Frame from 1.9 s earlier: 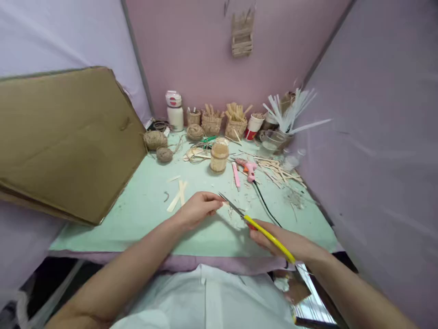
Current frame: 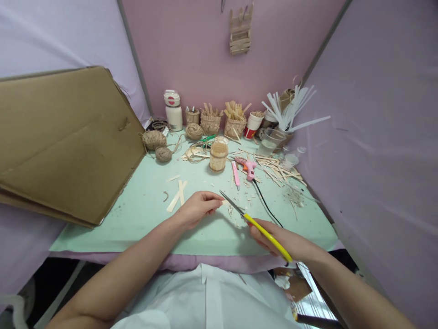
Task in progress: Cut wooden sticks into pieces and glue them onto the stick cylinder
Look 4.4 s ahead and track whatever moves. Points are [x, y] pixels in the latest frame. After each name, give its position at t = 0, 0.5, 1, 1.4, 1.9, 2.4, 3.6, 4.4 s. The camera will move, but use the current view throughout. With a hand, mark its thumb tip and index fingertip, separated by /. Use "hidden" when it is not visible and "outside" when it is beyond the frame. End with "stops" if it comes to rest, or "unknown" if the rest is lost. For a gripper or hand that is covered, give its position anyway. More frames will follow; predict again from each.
yellow-handled scissors: [251, 220] [249, 209] [241, 180] [240, 177] [240, 207] [232, 210] [230, 210] [228, 211]
short flat wooden stick: [223, 202] [212, 202] [217, 205] [217, 204] [202, 193] [211, 201] [210, 204] [210, 205]
left hand: [225, 203]/[226, 203] [219, 191]/[216, 189] [222, 196]/[220, 196] [223, 196]/[222, 198] [206, 187]/[204, 189] [214, 193]/[211, 196] stops
right hand: [248, 227]/[256, 239] [243, 215]/[249, 227] [223, 191]/[230, 188] [220, 189]/[230, 186] [230, 211]/[239, 228] [223, 213]/[235, 234] [221, 215]/[238, 234] [219, 218]/[240, 234]

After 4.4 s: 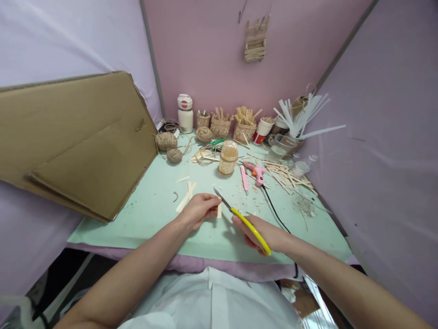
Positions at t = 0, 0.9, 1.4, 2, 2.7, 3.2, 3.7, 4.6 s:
yellow-handled scissors: [239, 215] [258, 197] [271, 196] [268, 197] [262, 200] [260, 200] [254, 202] [247, 208]
short flat wooden stick: [220, 207] [240, 205] [251, 201] [248, 203] [244, 207] [242, 208] [235, 212] [227, 220]
left hand: [225, 199]/[222, 202] [236, 191]/[236, 191] unknown
right hand: [230, 221]/[251, 240] [238, 208]/[247, 208] [249, 205]/[261, 207] [247, 207]/[257, 208] [242, 210]/[254, 211] [240, 212]/[251, 212] [233, 214]/[245, 214] [229, 217]/[238, 219]

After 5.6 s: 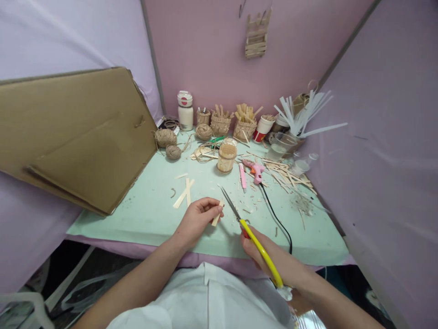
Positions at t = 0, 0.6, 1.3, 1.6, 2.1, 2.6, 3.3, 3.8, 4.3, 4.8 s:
yellow-handled scissors: [247, 228] [244, 230] [243, 230] [242, 230] [242, 231] [244, 233] [253, 241] [255, 244] [258, 248] [262, 246]
short flat wooden stick: [218, 215] [221, 217] [224, 219] [224, 219] [224, 219] [224, 221] [223, 223] [227, 219] [229, 220] [230, 219]
left hand: [224, 206]/[223, 207] [226, 207]/[224, 208] [228, 208]/[225, 209] [229, 208]/[225, 209] [228, 208]/[225, 210] [230, 209]/[225, 212] [233, 215]/[231, 217] [234, 216]/[232, 220] [234, 220]/[233, 223] [235, 220]/[234, 223]
right hand: [240, 237]/[248, 248] [235, 239]/[242, 248] [233, 237]/[242, 248] [233, 239]/[242, 249] [233, 239]/[241, 250] [236, 238]/[242, 251] [249, 247]/[255, 266] [251, 253]/[254, 268] [255, 257]/[259, 273] [260, 253]/[264, 271]

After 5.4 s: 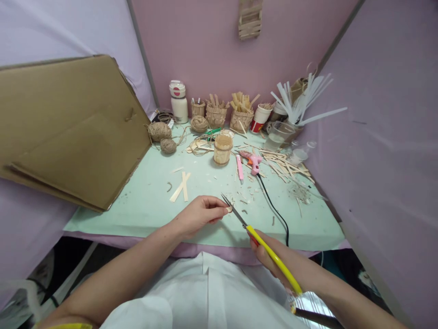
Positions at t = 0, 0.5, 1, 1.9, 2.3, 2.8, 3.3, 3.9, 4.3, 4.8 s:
yellow-handled scissors: [255, 235] [256, 236] [258, 233] [250, 231] [250, 230] [251, 233] [253, 234] [272, 199] [265, 194] [252, 227]
short flat wooden stick: [227, 210] [228, 212] [226, 211] [224, 207] [225, 207] [226, 208] [226, 210] [233, 218] [232, 222] [229, 212]
left hand: [232, 210]/[230, 215] [232, 212]/[231, 216] [231, 211]/[229, 215] [230, 204]/[227, 207] [230, 205]/[228, 208] [231, 206]/[229, 209] [231, 209]/[230, 212] [234, 216]/[237, 220] [240, 215]/[240, 217] [233, 201]/[231, 204]
right hand: [251, 243]/[255, 257] [252, 245]/[257, 259] [255, 239]/[256, 252] [245, 238]/[249, 256] [246, 231]/[251, 253] [246, 237]/[260, 257] [249, 242]/[257, 256] [243, 217]/[251, 214] [238, 206]/[250, 208] [243, 234]/[250, 245]

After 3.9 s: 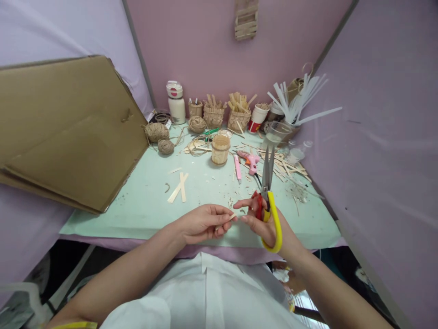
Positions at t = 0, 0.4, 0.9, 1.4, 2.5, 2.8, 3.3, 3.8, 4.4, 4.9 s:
yellow-handled scissors: [269, 198] [263, 194] [249, 227] [246, 228] stops
short flat wooden stick: [231, 218] [230, 222] [227, 212] [226, 214] [227, 215] [224, 214] [223, 215] stops
left hand: [232, 216]/[235, 220] [238, 215]/[238, 217] [231, 201]/[229, 204] [232, 202]/[229, 205] [231, 205]/[229, 205] [230, 205]/[229, 205] [230, 206]/[228, 207] stops
right hand: [241, 216]/[249, 214] [236, 206]/[248, 208] [241, 233]/[248, 245] [236, 235]/[243, 246] [239, 234]/[247, 249] [240, 234]/[246, 251] [240, 238]/[245, 249] [241, 237]/[245, 253] [242, 234]/[247, 255] [241, 236]/[248, 256]

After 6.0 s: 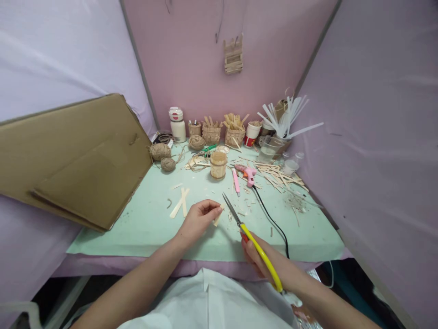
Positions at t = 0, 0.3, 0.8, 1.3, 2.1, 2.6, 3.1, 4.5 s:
yellow-handled scissors: [248, 233] [254, 204] [259, 196] [248, 196] [234, 222] [231, 221] [229, 222] [223, 215]
short flat wooden stick: [218, 216] [225, 221] [234, 222] [228, 225] [212, 208] [211, 209] [210, 210] [205, 206]
left hand: [225, 207]/[223, 210] [228, 215]/[228, 219] [219, 212]/[220, 220] [223, 218]/[229, 219] [215, 206]/[216, 206] [215, 207]/[214, 207] [214, 206]/[213, 208] [210, 202]/[208, 206]
right hand: [240, 241]/[245, 254] [235, 219]/[242, 215] [240, 211]/[249, 208] [233, 213]/[241, 208] [226, 231]/[237, 239] [222, 231]/[233, 239] [220, 231]/[233, 240] [215, 218]/[231, 234]

